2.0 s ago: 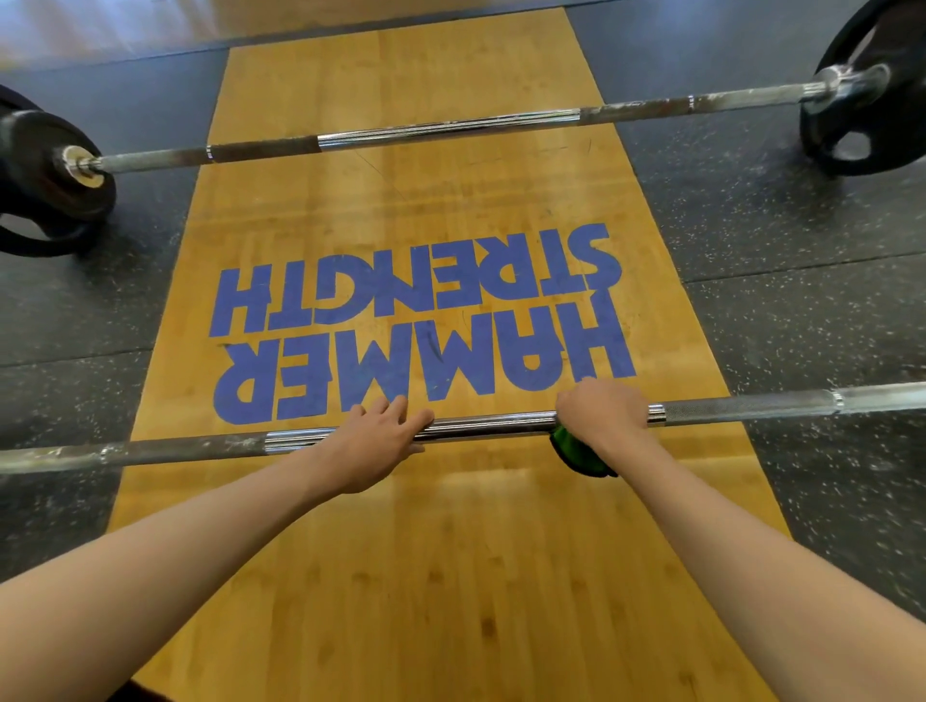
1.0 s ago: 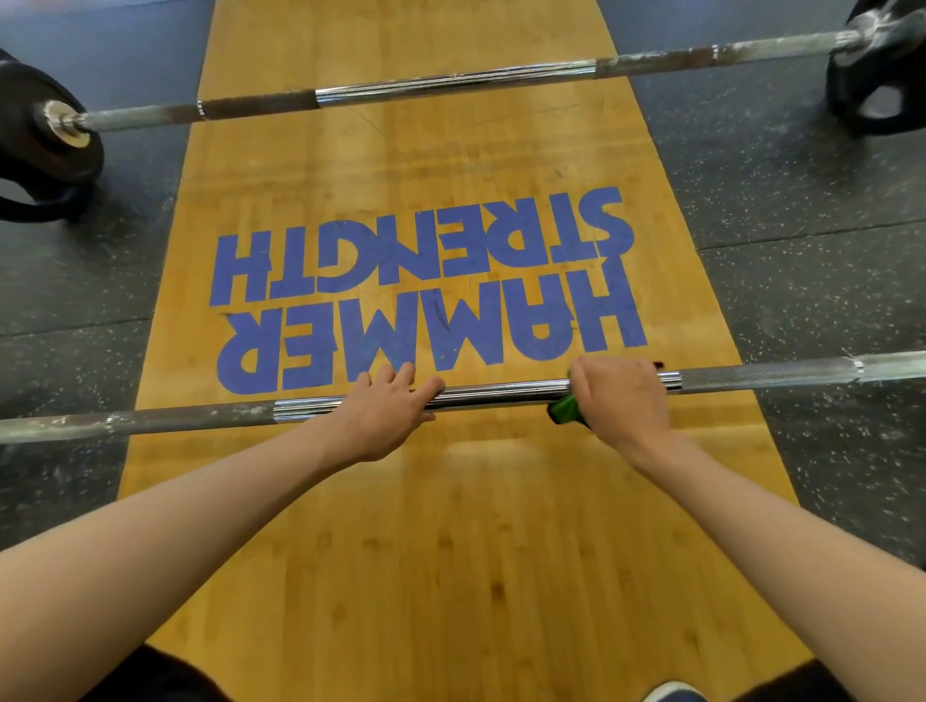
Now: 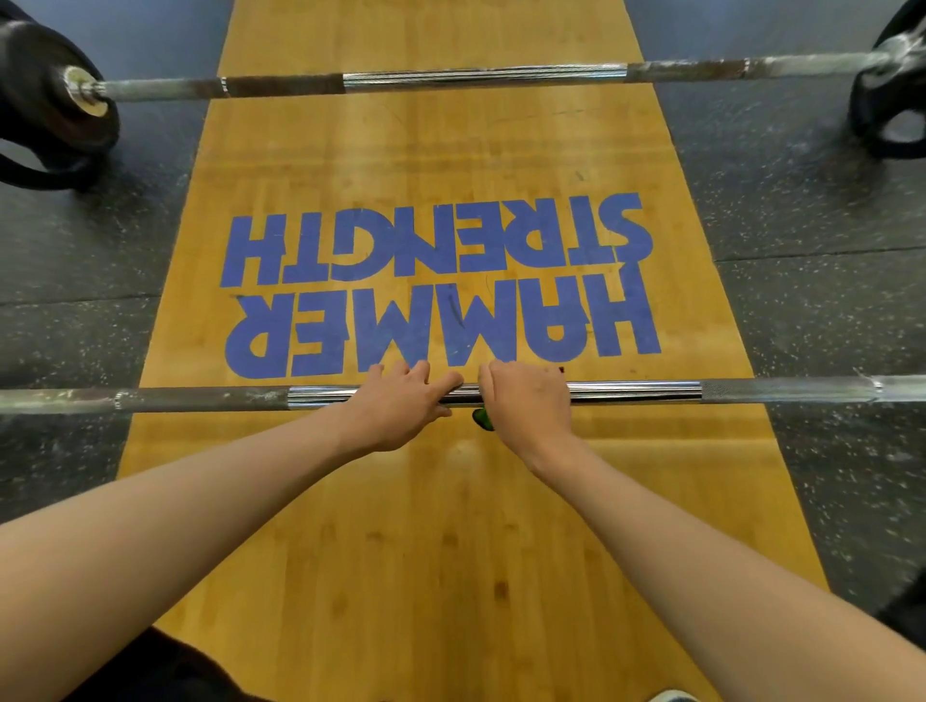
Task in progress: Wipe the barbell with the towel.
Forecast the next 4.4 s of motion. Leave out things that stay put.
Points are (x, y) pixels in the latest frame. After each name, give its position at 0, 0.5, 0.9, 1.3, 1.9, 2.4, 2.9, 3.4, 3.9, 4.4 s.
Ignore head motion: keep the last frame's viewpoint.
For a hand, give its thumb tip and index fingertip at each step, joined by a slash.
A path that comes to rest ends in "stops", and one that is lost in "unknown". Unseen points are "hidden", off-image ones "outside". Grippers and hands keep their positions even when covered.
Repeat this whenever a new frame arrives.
green towel with black trim: (483, 418) (557, 424) (576, 417) (511, 423) (559, 424) (538, 415) (476, 408) (594, 423) (543, 430) (415, 424)
left hand: (449, 404)/(456, 374) (449, 404)/(454, 376) (450, 406)/(452, 379) (449, 405)/(453, 377) (450, 406)/(446, 378) (449, 406)/(446, 380) (450, 406)/(443, 379) (448, 406)/(442, 381) (444, 406)/(437, 382) (395, 406)/(398, 369)
right hand: (496, 376)/(500, 397) (549, 355)/(573, 402) (581, 380)/(586, 397) (526, 362)/(523, 391) (570, 359)/(568, 390) (553, 389)/(549, 381) (482, 388)/(499, 390) (605, 380)/(612, 405) (536, 383)/(549, 395) (428, 371)/(436, 398)

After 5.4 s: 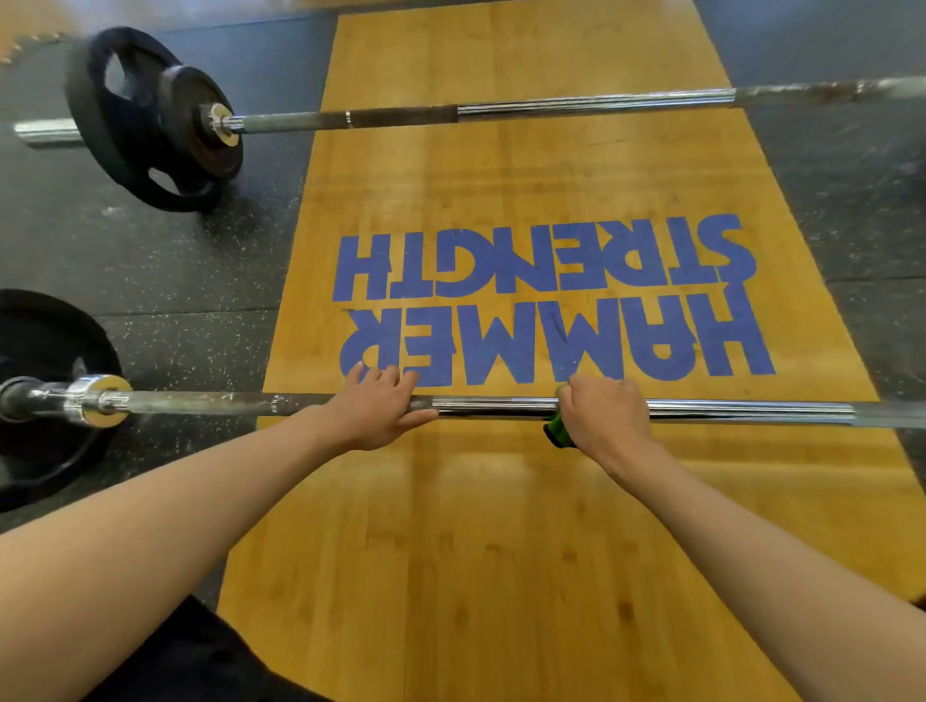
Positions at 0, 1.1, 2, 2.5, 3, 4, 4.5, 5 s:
green towel with black trim: (558, 431) (505, 419) (539, 433) (487, 429) (431, 432) (555, 432) (433, 432) (547, 430)
left hand: (432, 411)/(412, 382) (431, 413)/(435, 385) (431, 413)/(429, 393) (430, 414)/(424, 395) (429, 412)/(425, 389) (429, 416)/(413, 401) stops
right hand: (583, 396)/(580, 412) (504, 410)/(514, 407) (566, 390)/(565, 416) (491, 405)/(498, 408) (438, 389)/(447, 414) (578, 386)/(580, 422) (445, 394)/(452, 418) (576, 384)/(576, 417)

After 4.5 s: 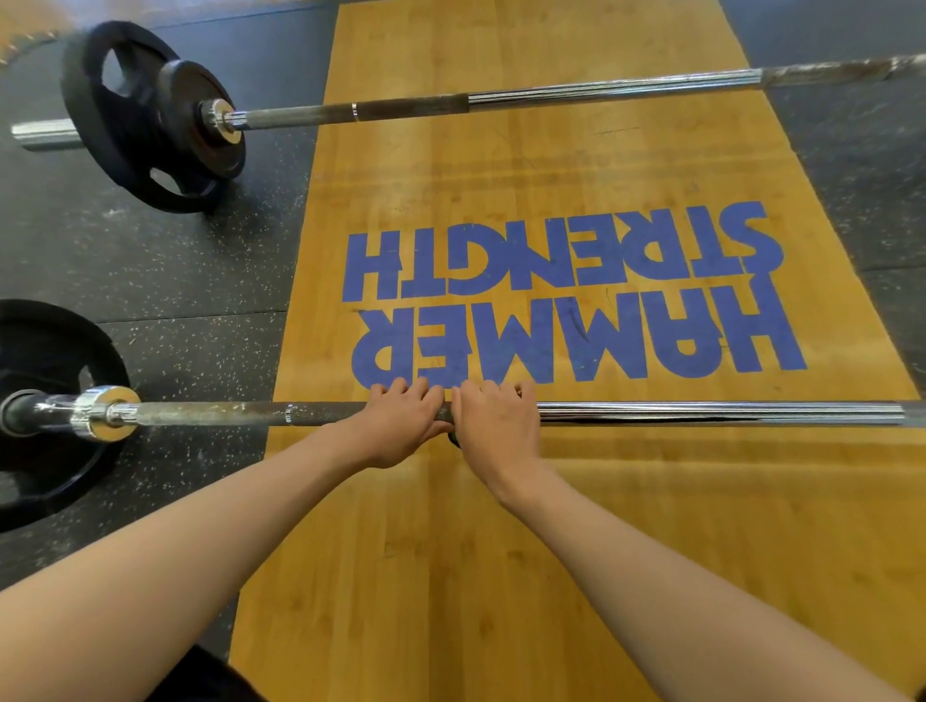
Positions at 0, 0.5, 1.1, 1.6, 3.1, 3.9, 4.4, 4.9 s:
green towel with black trim: (454, 437) (575, 433) (518, 433) (618, 437) (415, 435) (427, 434) (386, 420) (419, 394)
left hand: (448, 420)/(429, 403) (451, 420)/(431, 403) (449, 421)/(432, 403) (449, 418)/(431, 402) (294, 424)/(287, 412) (292, 420)/(294, 408) stops
right hand: (466, 397)/(474, 422) (604, 385)/(605, 419) (530, 391)/(540, 421) (639, 386)/(637, 421) (427, 397)/(442, 411) (450, 393)/(448, 417) (388, 396)/(402, 415) (445, 346)/(440, 393)

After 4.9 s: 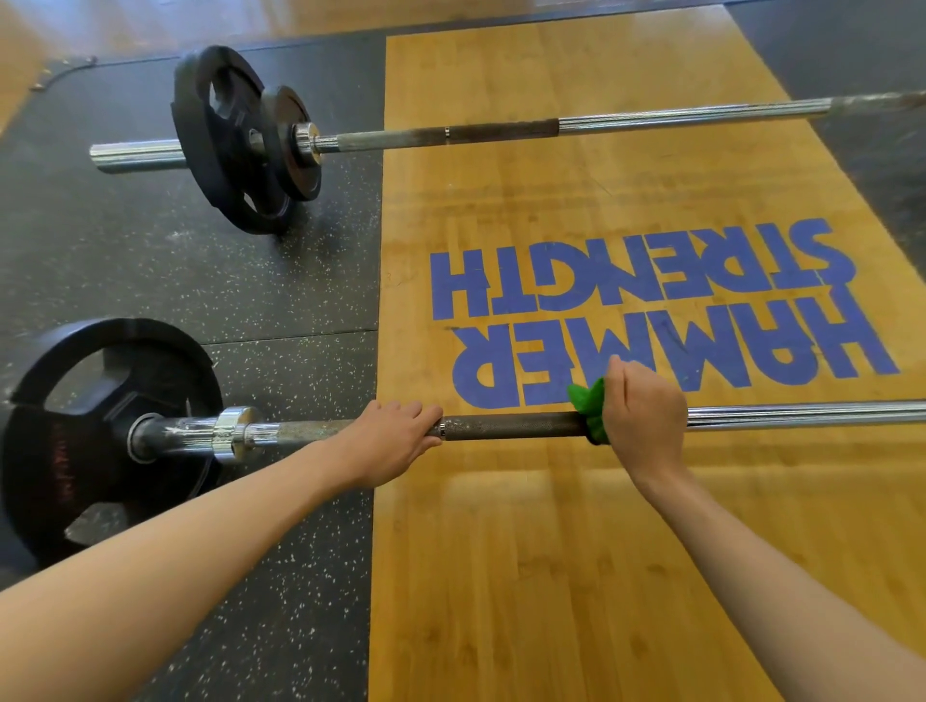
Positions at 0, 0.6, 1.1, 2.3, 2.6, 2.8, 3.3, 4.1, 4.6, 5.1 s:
green towel with black trim: (590, 407) (561, 412) (549, 410) (465, 411) (585, 401) (606, 420) (554, 416) (576, 412) (522, 415) (639, 417)
right hand: (619, 358)/(615, 405) (558, 408)/(570, 402) (559, 407)/(565, 423) (473, 403)/(482, 421) (596, 403)/(595, 415) (517, 390)/(529, 421) (567, 421)/(563, 402) (582, 425)/(574, 403) (437, 404)/(446, 427) (551, 391)/(564, 420)

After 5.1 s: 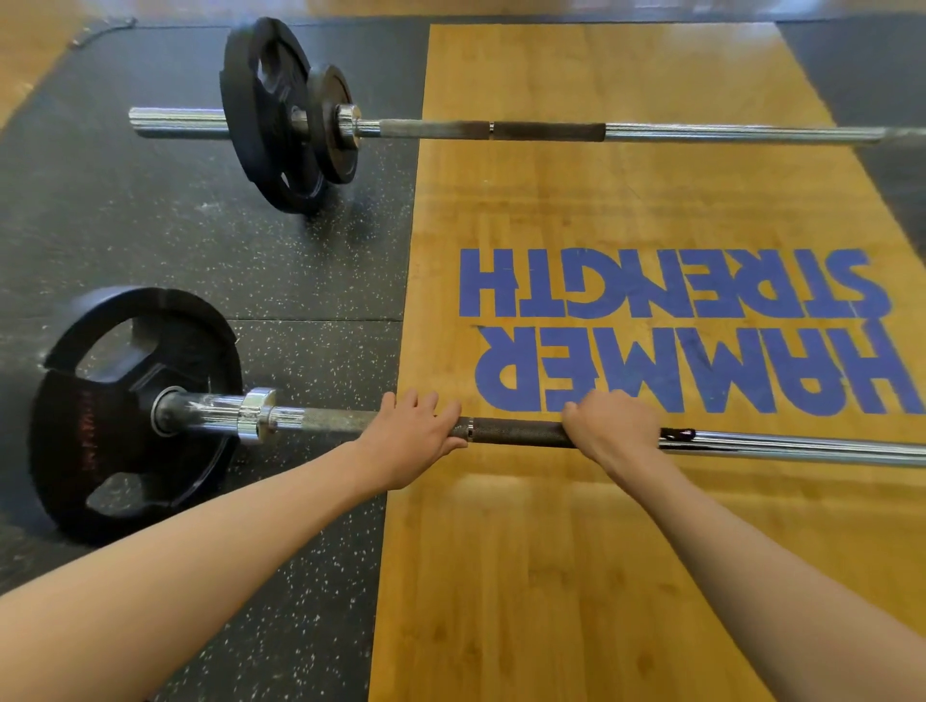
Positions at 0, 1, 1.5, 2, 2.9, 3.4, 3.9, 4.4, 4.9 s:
green towel with black trim: (671, 434) (468, 407) (509, 408) (429, 405) (420, 403) (447, 407) (439, 421) (344, 407) (470, 410)
left hand: (461, 436)/(443, 407) (436, 437)/(426, 387) (394, 431)/(380, 402) (391, 432)/(371, 407) (366, 432)/(352, 411) (367, 431)/(347, 412) (337, 436)/(321, 412) (336, 431)/(322, 404) (325, 431)/(303, 404)
right hand: (582, 400)/(592, 431) (465, 411)/(475, 395) (518, 413)/(520, 409) (436, 408)/(439, 404) (417, 398)/(433, 398) (452, 398)/(467, 415) (463, 438)/(419, 404) (344, 429)/(323, 384) (384, 388)/(400, 413)

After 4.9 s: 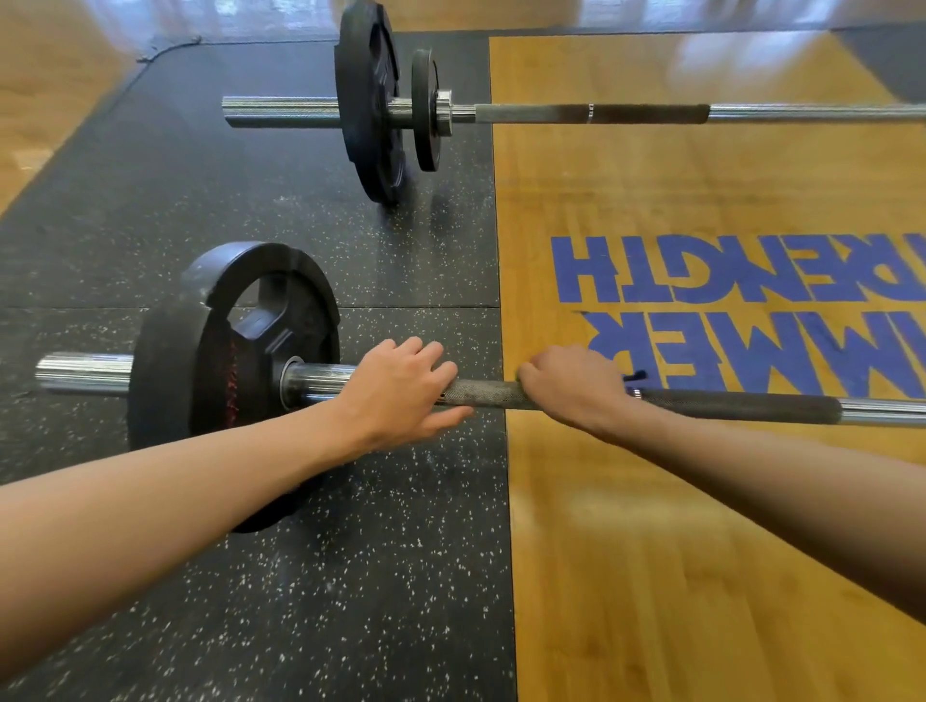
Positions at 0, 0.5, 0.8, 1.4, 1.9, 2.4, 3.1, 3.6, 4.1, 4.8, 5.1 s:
green towel with black trim: (634, 381) (573, 385) (571, 377) (558, 385) (548, 389) (437, 383) (476, 399) (414, 368) (450, 363) (556, 380) (516, 385)
left hand: (468, 406)/(434, 379) (474, 411)/(431, 387) (469, 405)/(429, 384) (473, 403)/(429, 384) (459, 401)/(416, 382) (447, 424)/(403, 363) (444, 446)/(401, 352) (435, 443)/(391, 343) (432, 418)/(394, 344) (410, 422)/(396, 356) (410, 431)/(392, 355)
right hand: (528, 359)/(544, 388) (576, 368)/(585, 400) (473, 366)/(487, 389) (548, 401)/(533, 355) (546, 405)/(529, 364) (446, 395)/(444, 353) (502, 410)/(475, 365) (420, 387)/(423, 355) (463, 371)/(465, 372) (470, 358)/(482, 387) (443, 404)/(428, 358)

